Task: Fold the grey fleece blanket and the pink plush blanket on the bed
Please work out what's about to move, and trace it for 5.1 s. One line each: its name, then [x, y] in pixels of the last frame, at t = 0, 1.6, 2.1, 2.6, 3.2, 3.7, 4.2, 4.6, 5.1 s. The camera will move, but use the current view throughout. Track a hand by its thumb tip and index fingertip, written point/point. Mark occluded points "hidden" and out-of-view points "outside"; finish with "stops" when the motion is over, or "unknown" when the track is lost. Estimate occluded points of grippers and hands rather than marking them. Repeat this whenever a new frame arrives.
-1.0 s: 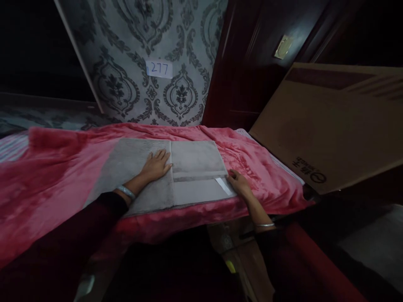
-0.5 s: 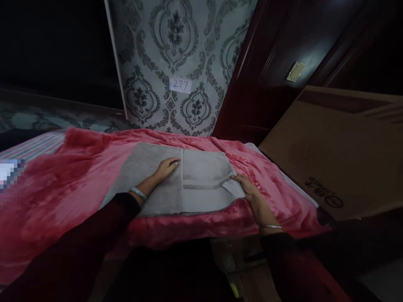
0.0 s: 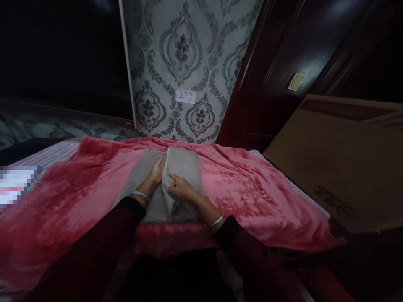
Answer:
left hand: [166, 155]/[176, 157] [154, 184]/[157, 174] [153, 186]/[152, 172] [159, 163]/[155, 154] [183, 168]/[185, 161] [178, 159]/[175, 153] [168, 167]/[166, 159] [170, 171]/[168, 163] [161, 200]/[166, 186]
right hand: [165, 187]/[162, 176] [213, 187]/[211, 184] [172, 216]/[168, 198] [163, 212]/[160, 193] [165, 212]/[160, 194] [164, 212]/[160, 194] [164, 216]/[160, 198] [166, 235]/[160, 215] [166, 227]/[161, 207]

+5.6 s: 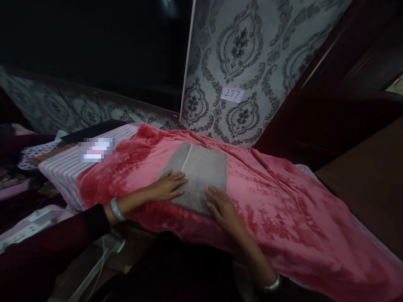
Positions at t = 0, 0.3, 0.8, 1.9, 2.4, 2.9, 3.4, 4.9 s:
grey fleece blanket: [195, 178] [194, 177] [196, 178] [195, 183] [198, 167] [232, 138] [206, 193] [212, 186]
left hand: [183, 194]/[188, 182] [198, 167]/[201, 160] [202, 158]/[201, 151] [206, 152]/[204, 148] [211, 130]/[210, 124] [219, 91]/[208, 93] [188, 167]/[182, 165] [201, 187]/[203, 171]
right hand: [206, 203]/[202, 192] [194, 191]/[194, 177] [190, 196]/[189, 180] [208, 193]/[211, 179] [220, 197]/[226, 186] [287, 183]/[280, 177] [241, 200]/[241, 194] [226, 189]/[230, 177]

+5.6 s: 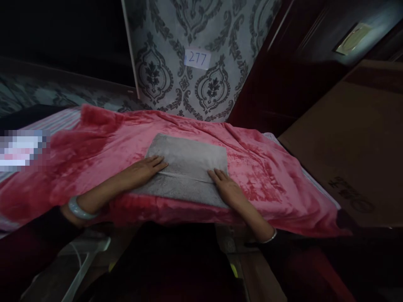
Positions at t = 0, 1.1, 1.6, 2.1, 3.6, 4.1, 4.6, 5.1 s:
left hand: [155, 170]/[167, 164] [183, 156]/[183, 145] [175, 159]/[171, 145] [179, 179]/[180, 164] [174, 146]/[174, 139] [176, 148]/[175, 141] [181, 158]/[180, 147] [160, 170]/[162, 157]
right hand: [220, 184]/[208, 171] [190, 157]/[193, 147] [211, 163]/[214, 154] [188, 176]/[189, 164] [178, 147]/[179, 140] [209, 153]/[215, 148] [184, 164]/[187, 154] [214, 180]/[217, 170]

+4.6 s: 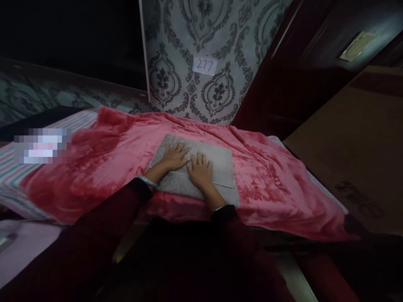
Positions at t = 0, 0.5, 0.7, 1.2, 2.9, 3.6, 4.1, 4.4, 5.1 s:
grey fleece blanket: [196, 168] [194, 167] [194, 168] [193, 168] [190, 169] [188, 168] [192, 168] [183, 169] [186, 168]
left hand: [188, 156]/[187, 146] [168, 166]/[169, 155] [167, 170]/[169, 159] [165, 194]/[172, 175] [163, 144]/[159, 146] [182, 153]/[181, 145] [182, 154]/[182, 146] [162, 155]/[164, 145] [163, 170]/[162, 158]
right hand: [190, 162]/[194, 152] [219, 178]/[222, 169] [215, 176]/[218, 167] [208, 199]/[209, 178] [223, 159]/[221, 158] [190, 155]/[193, 147] [219, 158]/[224, 152] [189, 148]/[189, 140] [184, 147]/[189, 140]

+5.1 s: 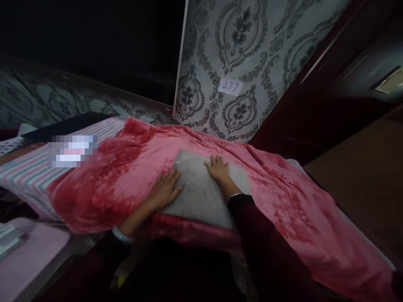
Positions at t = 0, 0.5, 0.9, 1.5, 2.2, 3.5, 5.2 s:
grey fleece blanket: [203, 187] [205, 187] [211, 189] [211, 188] [207, 191] [215, 191] [212, 173]
left hand: [181, 187]/[180, 173] [179, 186]/[180, 173] [182, 186]/[185, 174] [185, 197]/[186, 182] [180, 213]/[186, 200] [177, 202]/[178, 186] [183, 162]/[179, 158]
right hand: [202, 163]/[207, 157] [232, 176]/[233, 169] [196, 190]/[197, 176] [244, 214]/[246, 203] [174, 168]/[177, 157] [188, 190]/[189, 176] [247, 177]/[246, 171]

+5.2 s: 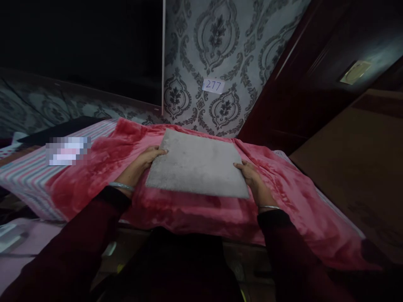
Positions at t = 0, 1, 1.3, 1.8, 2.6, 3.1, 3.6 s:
grey fleece blanket: [198, 164] [197, 175] [199, 174] [196, 174] [205, 183] [203, 182] [201, 183]
left hand: [171, 155]/[167, 152] [189, 161]/[186, 153] [188, 162]/[187, 154] [169, 160]/[166, 160] [177, 174]/[176, 178] [188, 184]/[192, 172] [198, 211]/[204, 192]
right hand: [231, 166]/[231, 161] [212, 161]/[213, 157] [225, 169]/[226, 163] [226, 172]/[226, 172] [201, 174]/[200, 162] [226, 176]/[225, 167] [202, 168]/[198, 160]

